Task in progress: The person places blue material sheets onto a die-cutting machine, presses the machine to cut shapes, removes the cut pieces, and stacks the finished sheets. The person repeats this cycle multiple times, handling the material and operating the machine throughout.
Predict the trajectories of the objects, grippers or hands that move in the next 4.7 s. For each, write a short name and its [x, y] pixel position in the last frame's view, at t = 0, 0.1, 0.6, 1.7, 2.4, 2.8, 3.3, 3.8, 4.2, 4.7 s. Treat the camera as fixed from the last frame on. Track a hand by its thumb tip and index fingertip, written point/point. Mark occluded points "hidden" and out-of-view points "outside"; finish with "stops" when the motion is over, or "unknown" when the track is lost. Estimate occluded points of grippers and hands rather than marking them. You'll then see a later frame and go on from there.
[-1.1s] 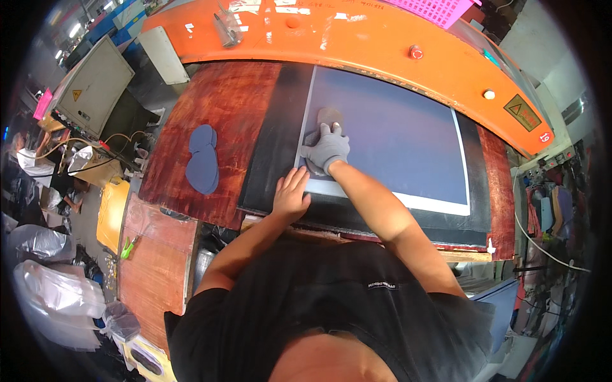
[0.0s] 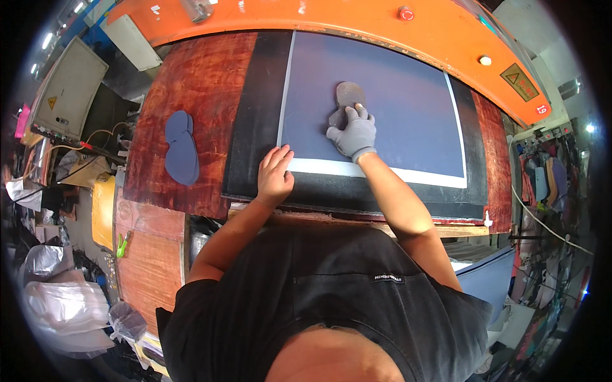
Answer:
insole-shaped metal cutting die: [347, 115] [346, 117] [346, 74] [346, 74] [346, 74] [344, 72] [383, 95] [387, 94] [391, 89] [417, 35]
red wooden sliding table with black mat: [325, 134] [325, 134] [363, 83] [387, 31] [373, 32] [371, 59] [371, 59] [371, 59] [371, 59] [407, 56]
left hand: [286, 172]/[291, 152] [287, 173]/[290, 152] [289, 151]/[282, 155] [287, 56]/[284, 60] [293, 101]/[284, 107] [294, 148]/[290, 136] [311, 163]/[312, 138] unknown
right hand: [331, 130]/[351, 107] [351, 131]/[369, 113] [381, 168]/[388, 165] [387, 83]/[394, 85] [399, 112]/[405, 116] [325, 90]/[343, 72] [368, 104]/[379, 86] [364, 110]/[379, 91] [379, 109]/[398, 96] [393, 162]/[400, 160]

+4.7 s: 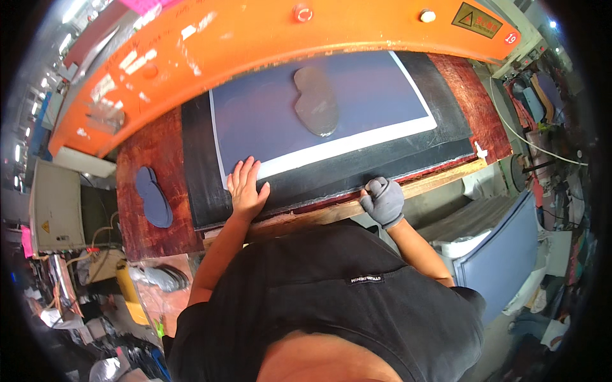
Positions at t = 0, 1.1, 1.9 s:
red wooden sliding table with black mat: [306, 141] [341, 40] [317, 106]
left hand: [265, 186]/[257, 163] [255, 104]/[251, 107] [291, 174]/[283, 181]
right hand: [364, 193]/[370, 190] [357, 79]/[362, 82] [399, 141]/[405, 146]

